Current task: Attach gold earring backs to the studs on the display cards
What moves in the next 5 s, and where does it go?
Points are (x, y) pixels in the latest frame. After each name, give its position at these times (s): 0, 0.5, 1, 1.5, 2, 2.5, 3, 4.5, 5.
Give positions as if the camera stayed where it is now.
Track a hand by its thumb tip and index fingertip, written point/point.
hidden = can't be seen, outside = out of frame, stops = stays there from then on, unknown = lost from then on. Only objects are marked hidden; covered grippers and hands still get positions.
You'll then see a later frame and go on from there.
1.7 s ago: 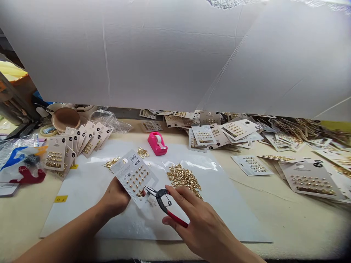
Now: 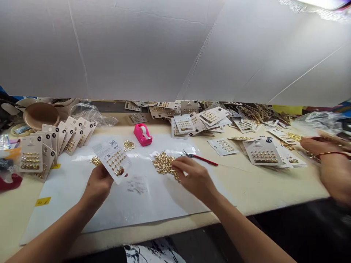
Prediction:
white display card with gold studs: (112, 159) (114, 161) (117, 162) (118, 163) (119, 166) (120, 166) (120, 166) (122, 166) (124, 167)
left hand: (125, 171)/(123, 164) (126, 171)/(126, 167) (128, 173)/(130, 164) (128, 173)/(131, 166) (131, 178)/(132, 169) (130, 178)/(133, 171) (131, 179)/(134, 172) (129, 176)/(134, 174) (125, 177)/(133, 177)
right hand: (176, 167)/(170, 166) (154, 175)/(151, 179) (134, 173)/(138, 174) (133, 171)/(130, 171) (130, 173)/(127, 173) (130, 175)/(127, 176) (128, 176)/(125, 177) (134, 178)/(131, 179) (133, 178)/(130, 180)

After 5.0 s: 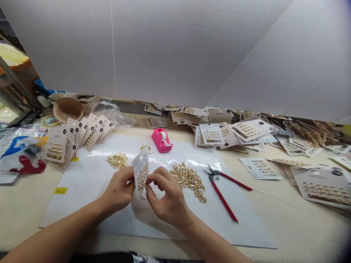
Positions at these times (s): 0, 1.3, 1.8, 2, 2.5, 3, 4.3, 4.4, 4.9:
white display card with gold studs: (141, 172) (116, 148) (125, 146) (124, 143) (127, 148) (132, 155) (148, 169) (150, 170) (147, 171)
left hand: (141, 181)/(150, 183) (123, 158)/(117, 156) (121, 154)/(110, 147) (120, 153)/(107, 141) (127, 160)/(122, 155) (136, 168)/(131, 156) (140, 177)/(134, 169) stops
right hand: (150, 185)/(147, 187) (153, 161)/(150, 161) (138, 164)/(134, 162) (145, 163)/(140, 163) (144, 172)/(144, 170) (144, 171)/(141, 173) (145, 174)/(143, 173) (142, 182)/(138, 178) (142, 184)/(139, 183)

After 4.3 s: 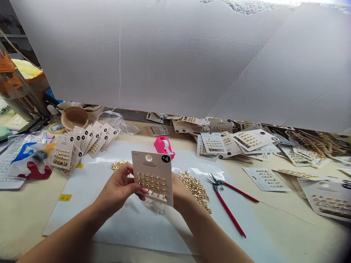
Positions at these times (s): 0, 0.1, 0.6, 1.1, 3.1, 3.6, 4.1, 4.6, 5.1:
white display card with gold studs: (152, 178) (155, 179) (152, 180) (138, 173) (127, 179) stops
red-handled pliers: (228, 195) (228, 195) (228, 195) (228, 195) (212, 225) (208, 222) (213, 228) stops
left hand: (145, 185)/(139, 177) (147, 187)/(141, 179) (147, 185)/(141, 177) (150, 187)/(152, 181) (143, 189)/(145, 174) unknown
right hand: (150, 182)/(148, 181) (147, 191)/(143, 186) (147, 192)/(144, 191) (150, 184)/(147, 185) (204, 232)/(209, 216) (202, 228)/(208, 215) (207, 234)/(212, 220) (208, 231)/(211, 214) (209, 236)/(209, 216)

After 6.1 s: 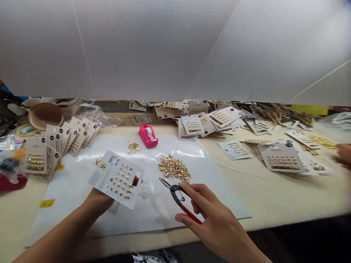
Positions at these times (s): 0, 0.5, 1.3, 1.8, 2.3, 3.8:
white display card with gold studs: (117, 179) (120, 183) (119, 184) (114, 178) (109, 174) (114, 182)
red-handled pliers: (182, 199) (158, 201) (154, 200) (170, 181) (202, 162) (200, 168)
left hand: (129, 185)/(132, 177) (130, 191)/(127, 179) (128, 182)/(125, 186) (120, 171)/(123, 174) (123, 172)/(122, 172) (124, 177)/(118, 184)
right hand: (178, 209)/(178, 185) (157, 212)/(156, 184) (155, 209)/(150, 185) (167, 188)/(166, 165) (195, 162)/(201, 156) (139, 180)/(136, 182)

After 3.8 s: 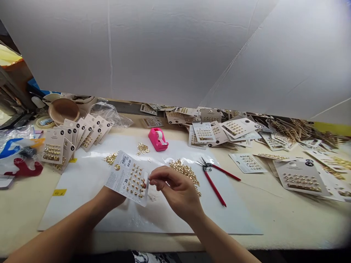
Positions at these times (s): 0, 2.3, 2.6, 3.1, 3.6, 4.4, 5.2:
white display card with gold studs: (127, 178) (131, 185) (134, 189) (133, 177) (141, 158) (129, 149) (136, 156)
left hand: (138, 175)/(130, 181) (138, 187)/(136, 185) (142, 182)/(145, 191) (137, 174)/(138, 157) (132, 163)/(127, 164) (126, 163)/(123, 160) (140, 173)/(138, 164)
right hand: (153, 180)/(150, 181) (150, 186)/(149, 181) (149, 186)/(148, 178) (160, 168)/(157, 167) (151, 159)/(148, 158) (159, 154)/(154, 153) (146, 169)/(146, 174)

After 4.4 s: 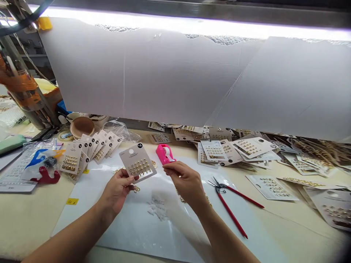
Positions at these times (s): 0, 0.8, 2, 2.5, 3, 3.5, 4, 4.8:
white display card with gold studs: (138, 163) (145, 171) (156, 180) (141, 184) (137, 187) (134, 180) (134, 178) (134, 182)
red-handled pliers: (230, 198) (230, 198) (230, 198) (230, 198) (230, 198) (232, 199) (235, 199) (208, 218)
left hand: (135, 176)/(132, 173) (148, 187)/(147, 178) (149, 187)/(146, 185) (156, 196)/(154, 189) (154, 194)/(154, 181) (147, 186)/(147, 177) (149, 181)/(153, 177) (147, 179)/(154, 178)
right hand: (167, 170)/(162, 169) (154, 184)/(154, 190) (150, 191)/(147, 191) (154, 191)/(152, 192) (152, 191)/(149, 193) (223, 194)/(226, 188) (229, 202)/(230, 189) (214, 227)/(209, 211)

